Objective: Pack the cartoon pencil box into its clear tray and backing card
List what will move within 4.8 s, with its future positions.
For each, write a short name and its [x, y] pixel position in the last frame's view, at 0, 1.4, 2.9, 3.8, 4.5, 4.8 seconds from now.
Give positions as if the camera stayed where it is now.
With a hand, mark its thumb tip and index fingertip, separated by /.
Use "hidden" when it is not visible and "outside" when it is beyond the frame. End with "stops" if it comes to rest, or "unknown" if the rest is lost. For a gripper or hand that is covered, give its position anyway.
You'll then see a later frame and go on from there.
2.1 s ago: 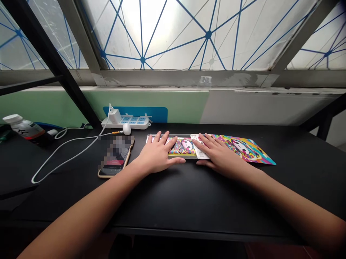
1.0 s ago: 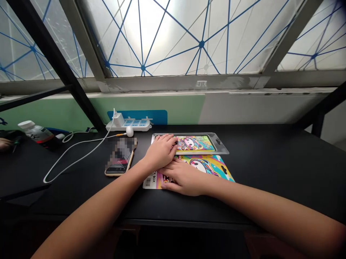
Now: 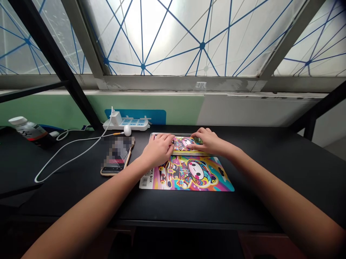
cartoon pencil box with green interior: [183, 144] [185, 172] [187, 171] [183, 170] [191, 169] [192, 173]
left hand: [173, 144]/[176, 138] [164, 185]/[161, 161] [163, 184]/[160, 164] [150, 170]/[161, 167] [152, 171]/[155, 161] [151, 173]/[152, 160]
right hand: [188, 146]/[191, 139] [214, 184]/[205, 167] [210, 168]/[206, 162] [199, 180]/[197, 173] [232, 182]/[224, 169] [226, 187]/[224, 167]

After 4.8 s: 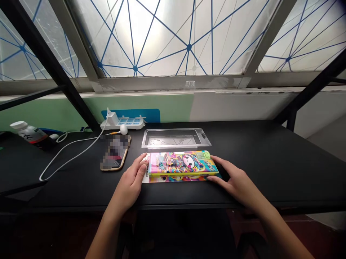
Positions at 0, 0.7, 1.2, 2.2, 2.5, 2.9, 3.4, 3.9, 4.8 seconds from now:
cartoon pencil box with green interior: [182, 163] [173, 134] [175, 139] [168, 138] [164, 143] [165, 145] [166, 145] [167, 146] [170, 147]
clear plastic tray: [175, 138] [175, 138] [175, 138] [169, 139] [166, 143] [167, 145] [168, 145] [170, 146] [173, 147]
colorful cartoon backing card: [181, 173] [181, 173] [181, 173] [187, 172] [211, 151] [217, 147] [227, 146] [229, 148] [222, 151]
left hand: [145, 165]/[147, 154] [157, 141]/[153, 132] [162, 144]/[160, 136] [169, 141]/[165, 135] [169, 143]/[165, 143] [170, 146]/[165, 144] [169, 145]/[165, 143] [170, 146]/[167, 144] [174, 147]/[172, 141]
right hand: [211, 173]/[210, 157] [193, 141]/[194, 131] [191, 148]/[189, 142] [182, 157]/[188, 156] [200, 142]/[210, 146] [196, 138]/[199, 141] [205, 138]/[210, 141] [204, 138]/[211, 141] [200, 139]/[206, 143]

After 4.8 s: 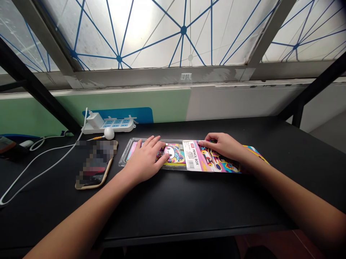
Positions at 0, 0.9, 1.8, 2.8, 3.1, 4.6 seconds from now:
cartoon pencil box with green interior: [163, 154] [179, 159] hidden [166, 145] [167, 148] hidden
clear plastic tray: [167, 155] [183, 160] hidden [168, 147] [169, 150] hidden
colorful cartoon backing card: [226, 158] [226, 159] [180, 156] [170, 151] [172, 155] [177, 145]
left hand: [167, 154]/[165, 146] [154, 134]/[158, 134] [165, 147]/[162, 136] [169, 154]/[165, 152] [165, 159]/[161, 141] [161, 154]/[158, 153]
right hand: [198, 143]/[206, 147] [201, 146]/[204, 148] [166, 148]/[165, 143] [187, 154]/[183, 153] [190, 161]/[177, 153] [176, 158]/[175, 150]

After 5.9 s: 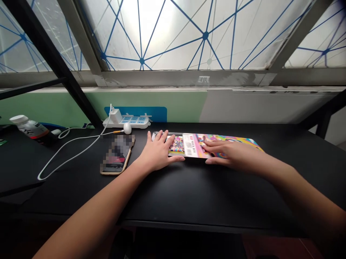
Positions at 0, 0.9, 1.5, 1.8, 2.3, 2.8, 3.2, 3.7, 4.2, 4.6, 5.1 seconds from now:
cartoon pencil box with green interior: [181, 145] [179, 145] [179, 140] [180, 140] [178, 141] [185, 140] [188, 140] [190, 134] [191, 183] [194, 184] [197, 182]
clear plastic tray: [183, 146] [182, 146] [182, 142] [182, 141] [181, 142] [188, 141] [191, 143] [189, 141] stops
colorful cartoon backing card: [223, 147] [261, 163] [196, 191] [187, 168] [195, 162] stops
left hand: [185, 158]/[175, 136] [184, 149]/[182, 140] [181, 143]/[178, 139] [179, 143]/[179, 138] [181, 166]/[182, 137] [193, 160]/[187, 136] [180, 144]/[177, 132] [172, 139]/[173, 127] [167, 193]/[168, 166] [166, 194]/[159, 157] [168, 193]/[155, 155]
right hand: [206, 163]/[199, 149] [239, 160]/[222, 147] [165, 206]/[159, 182] [155, 171]/[154, 160] [188, 142]/[191, 143] [199, 144]/[198, 134] [198, 145]/[201, 134] [210, 141]/[209, 133] [225, 193]/[219, 184] [220, 200]/[217, 171] [232, 167]/[225, 169]

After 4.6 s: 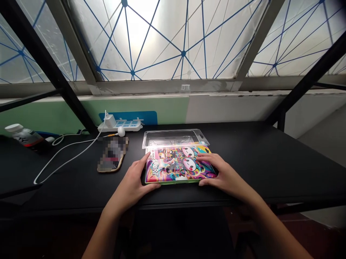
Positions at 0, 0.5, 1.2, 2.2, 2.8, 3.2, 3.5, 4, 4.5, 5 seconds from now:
cartoon pencil box with green interior: [178, 171] [181, 169] [182, 166] [176, 162] [178, 164] [177, 163] [178, 152] [175, 136] [172, 138] [164, 136]
clear plastic tray: [175, 138] [175, 138] [175, 138] [175, 138] [175, 138] [175, 138] [175, 138] [175, 138] [174, 138] [165, 136]
colorful cartoon backing card: [179, 154] [179, 154] [179, 154] [179, 154] [179, 154] [179, 154] [179, 154] [179, 154] [171, 151] [181, 159]
left hand: [157, 182]/[149, 153] [158, 181]/[146, 151] [154, 168]/[153, 167] [150, 168]/[153, 153] [154, 173]/[147, 153] [148, 168]/[141, 149] [158, 162]/[147, 138] [160, 143]/[152, 129] [168, 146]/[164, 133] [162, 142]/[159, 136]
right hand: [199, 182]/[196, 160] [207, 155]/[204, 159] [205, 160]/[210, 169] [175, 155]/[175, 153] [208, 190]/[200, 154] [203, 169]/[202, 152] [204, 160]/[204, 142] [192, 143]/[193, 132] [182, 161]/[178, 150] [179, 177]/[173, 167]

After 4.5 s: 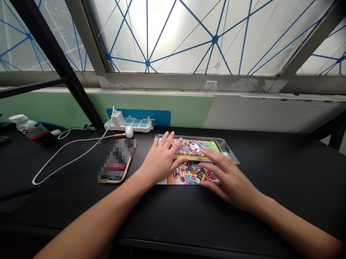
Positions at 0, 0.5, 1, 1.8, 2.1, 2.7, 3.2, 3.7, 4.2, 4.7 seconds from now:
cartoon pencil box with green interior: [190, 148] [180, 143] [175, 144] [174, 155] [174, 155] [176, 155] [190, 165] [196, 165] hidden hidden
clear plastic tray: [195, 149] [182, 144] [178, 145] [178, 156] [178, 156] [181, 157] [194, 166] [200, 166] hidden hidden
colorful cartoon backing card: [196, 173] [211, 189] [217, 201] [249, 167] [254, 164] [251, 166] [238, 171] [248, 172] [205, 166] [208, 164]
left hand: [185, 158]/[180, 139] [177, 152]/[173, 142] [175, 149]/[172, 140] [175, 155]/[172, 151] [175, 156]/[173, 150] [175, 170]/[176, 149] [180, 152]/[182, 146] [173, 146]/[175, 137] [166, 140]/[169, 134] [172, 151]/[169, 136]
right hand: [204, 181]/[199, 166] [201, 206]/[192, 188] [203, 175]/[210, 175] [228, 148]/[237, 157] [232, 145]/[242, 154] [231, 144]/[242, 154] [223, 153]/[229, 159] [234, 162]/[228, 151] [179, 154]/[180, 145] [217, 153]/[217, 155]

